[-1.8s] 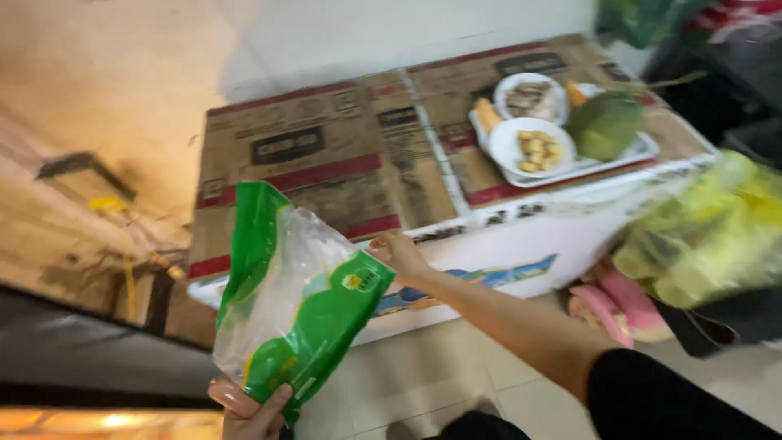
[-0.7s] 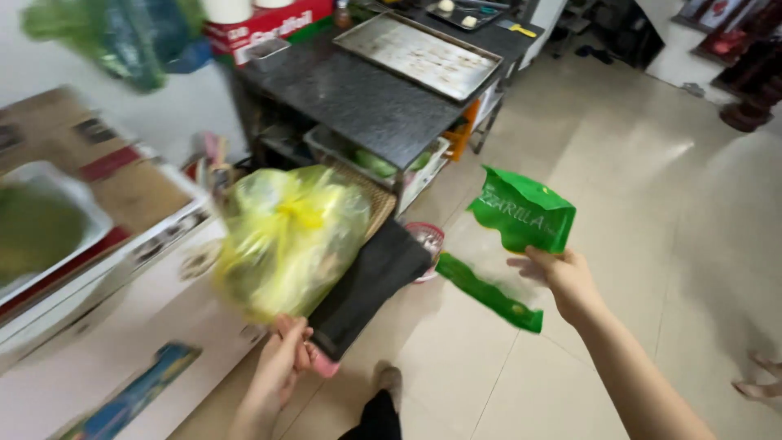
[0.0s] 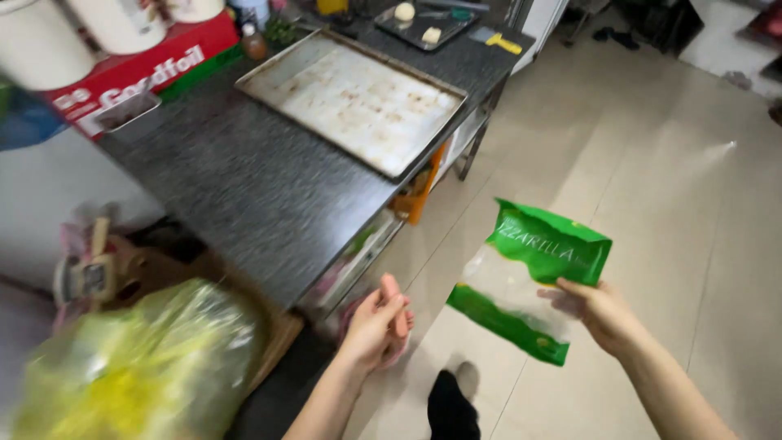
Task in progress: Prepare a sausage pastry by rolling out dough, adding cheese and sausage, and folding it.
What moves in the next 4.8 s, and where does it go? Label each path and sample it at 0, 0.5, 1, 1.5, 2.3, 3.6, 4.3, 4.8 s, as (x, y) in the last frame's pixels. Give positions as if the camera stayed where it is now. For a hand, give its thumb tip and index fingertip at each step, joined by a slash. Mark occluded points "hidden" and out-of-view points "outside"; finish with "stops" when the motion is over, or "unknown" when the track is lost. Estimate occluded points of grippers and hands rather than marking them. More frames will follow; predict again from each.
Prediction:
green mozzarella cheese bag: (532, 281) (581, 149) (556, 42) outside outside stops
pink sausage: (395, 306) (477, 175) (475, 77) (462, 49) (429, 51) (429, 58) (436, 73) (438, 77)
large knife with dark handle: hidden (320, 31) (320, 31) (320, 31) (320, 31) (441, 5) (451, 44) (452, 44)
left hand: (398, 301)/(400, 292) (466, 159)/(476, 162) (471, 68)/(470, 75) (468, 43)/(450, 51) (436, 53)/(433, 48) (434, 64)/(431, 53) (440, 72)/(430, 77) (440, 73)/(430, 83)
right hand: (566, 285)/(556, 283) (612, 140)/(604, 138) (579, 20)/(579, 21) outside (410, 35)/(404, 38) (460, 26)/(454, 23) (471, 50)/(465, 53) (474, 48)/(472, 50)

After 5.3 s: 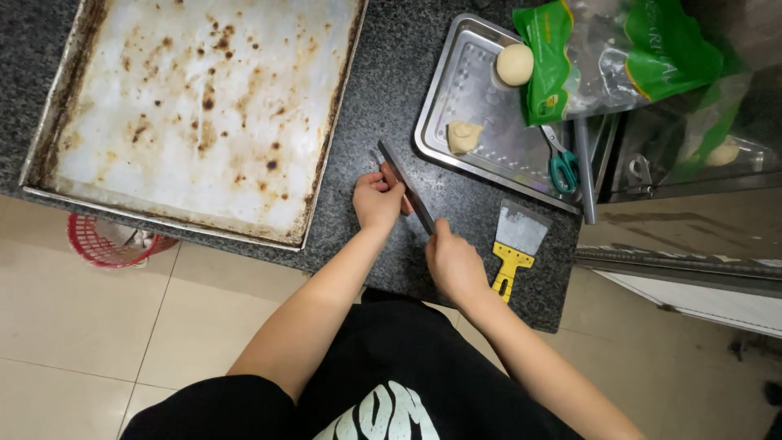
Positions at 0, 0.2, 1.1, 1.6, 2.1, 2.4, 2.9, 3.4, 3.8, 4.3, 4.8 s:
pink sausage: (396, 188) (396, 189) (392, 186) (393, 191) (396, 152) (371, 147) (386, 133) (386, 129) (386, 125) (384, 123) (380, 105)
large knife with dark handle: (413, 198) (412, 195) (403, 183) (406, 182) (423, 160) (440, 116) outside outside outside stops
left hand: (400, 188)/(383, 179) (400, 188)/(383, 179) (398, 190)/(382, 177) (396, 192)/(377, 178) (391, 140)/(378, 132) (368, 133)/(369, 137) (390, 123)/(372, 100) (381, 113)/(371, 89) (383, 113)/(378, 91) (389, 115)/(383, 97) (493, 88)/(492, 67)
right hand: (434, 242)/(438, 234) (432, 241)/(437, 229) (417, 233)/(424, 221) (423, 226)/(429, 223) (426, 187)/(430, 190) (437, 150)/(440, 152) (401, 25)/outside outside outside (524, 236)/(520, 228) (558, 239)/(567, 222)

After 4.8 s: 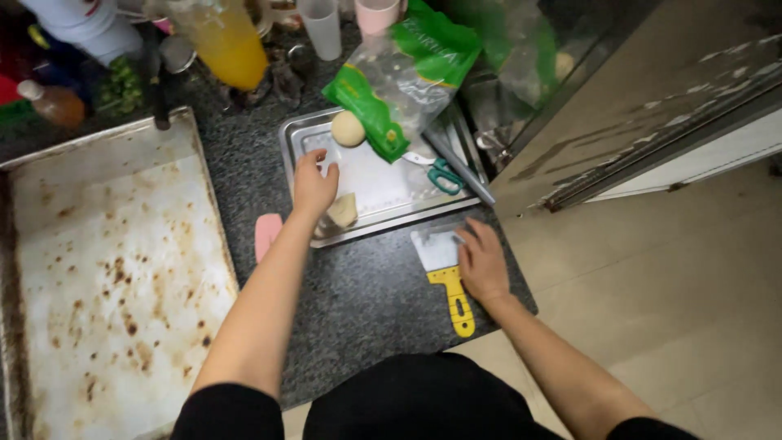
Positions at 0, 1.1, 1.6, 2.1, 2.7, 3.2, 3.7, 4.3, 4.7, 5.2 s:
round ball of dough: (348, 128) (350, 135) (333, 135) (316, 220) (362, 311) (361, 301) (363, 290) (395, 292) (371, 301) (389, 292)
gray rolling pin: (458, 166) (458, 166) (458, 166) (458, 166) (458, 166) (458, 166) (458, 166) (431, 175) (432, 206) (438, 232)
scraper with yellow handle: (445, 276) (445, 276) (445, 276) (445, 276) (445, 276) (451, 272) (461, 237) (469, 235) stops
left hand: (335, 166)/(324, 152) (349, 131)/(344, 136) (336, 123)/(323, 129) (306, 193)/(313, 201) (379, 313)/(363, 305) (368, 276)/(349, 289) (389, 289)/(358, 289) (418, 290)/(390, 281) (426, 288)/(402, 254) (410, 284)/(389, 252)
right hand: (461, 246)/(456, 229) (448, 245)/(453, 212) (452, 245)/(457, 213) (445, 246)/(445, 234) (392, 229)/(391, 222) (438, 281)/(445, 262) (452, 238)/(452, 231) (436, 196)/(439, 170) (464, 255)/(469, 239) (464, 289)/(463, 270)

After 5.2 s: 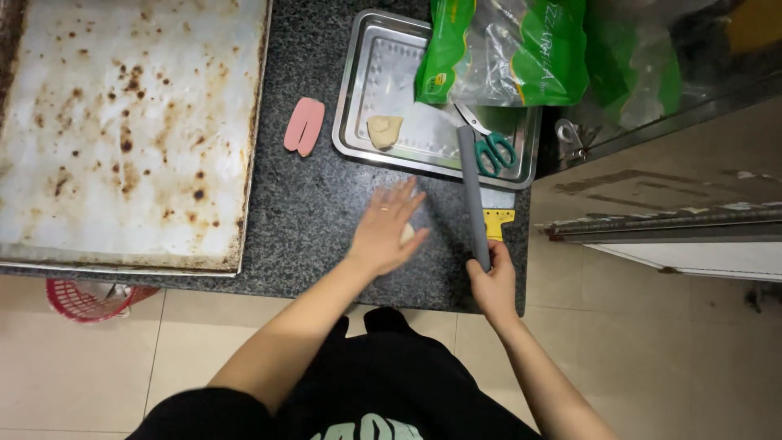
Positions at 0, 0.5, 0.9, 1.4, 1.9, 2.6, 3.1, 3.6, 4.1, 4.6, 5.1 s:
gray rolling pin: (474, 198) (406, 198) (375, 219) (380, 207) (381, 190) (384, 202) (381, 202) (382, 231) (377, 251) (382, 255) (385, 275)
left hand: (429, 232)/(423, 192) (354, 205)/(322, 171) (356, 200)/(337, 165) (353, 193)/(345, 146) (359, 171)/(342, 120) (363, 174)/(347, 132) (353, 167)/(330, 128) (347, 226)/(327, 188) (336, 214)/(305, 187) (345, 213)/(318, 178) (346, 266)/(326, 220)
right hand: (471, 264)/(477, 245) (440, 229)/(442, 205) (404, 230)/(403, 205) (411, 203)/(408, 163) (408, 172)/(413, 132) (406, 183)/(429, 149) (405, 174)/(428, 144) (411, 239)/(418, 222) (419, 231)/(431, 209) (427, 221)/(441, 188) (416, 261)/(431, 230)

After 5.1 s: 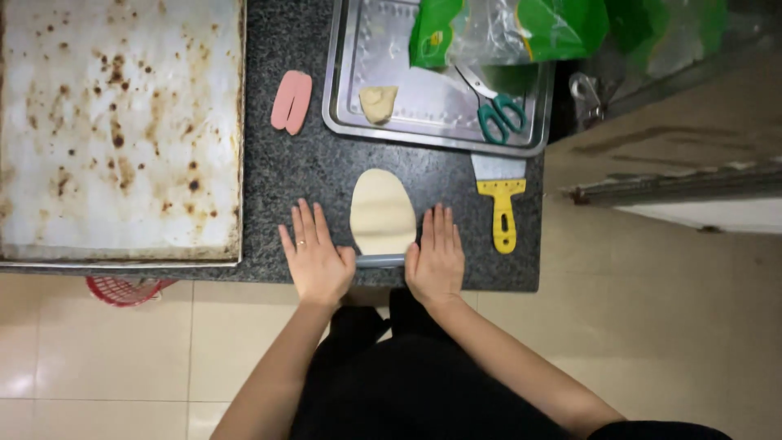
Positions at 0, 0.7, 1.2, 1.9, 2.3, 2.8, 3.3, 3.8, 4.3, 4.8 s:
gray rolling pin: (379, 260) (371, 287) (393, 266) (414, 223) (433, 211) (454, 216) (455, 226) (467, 203) (358, 263) (354, 257)
left hand: (341, 251)/(317, 205) (347, 256)/(321, 217) (383, 211)/(390, 180) (416, 179)/(455, 159) (442, 174)/(488, 152) (473, 180)/(513, 141) (493, 175)/(519, 130) (460, 111)/(453, 63) (317, 257)/(289, 248) (367, 238)/(321, 237)
right hand: (412, 243)/(426, 210) (404, 263)/(423, 230) (406, 288)/(422, 278) (405, 258)/(437, 245) (428, 237)/(466, 240) (466, 234)/(510, 243) (490, 235)/(522, 243) (468, 251)/(476, 234) (376, 205)/(358, 211) (338, 202)/(330, 198)

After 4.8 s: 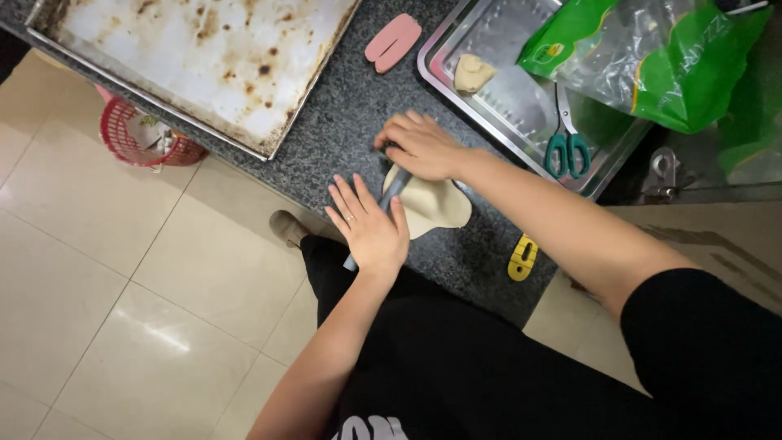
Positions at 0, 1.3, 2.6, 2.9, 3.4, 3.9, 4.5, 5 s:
green mozzarella cheese bag: (641, 61) (641, 61) (641, 61) (641, 61) outside outside (749, 57) (718, 86)
gray rolling pin: (385, 205) (381, 119) (595, 86) (629, 59) (649, 118) stops
left hand: (398, 200)/(357, 177) (366, 159)/(315, 125) (464, 118)/(486, 92) (459, 144)/(484, 124) (483, 149)/(503, 142) (546, 163)/(570, 158) (630, 62)/(634, 55) (603, 139)/(602, 138)
right hand: (389, 154)/(382, 147) (335, 103)/(342, 92) (537, 178)/(549, 173) (596, 140)/(626, 142) (750, 81)/(739, 81) (741, 84)/(742, 82) (539, 149)/(543, 150) (523, 164)/(532, 167)

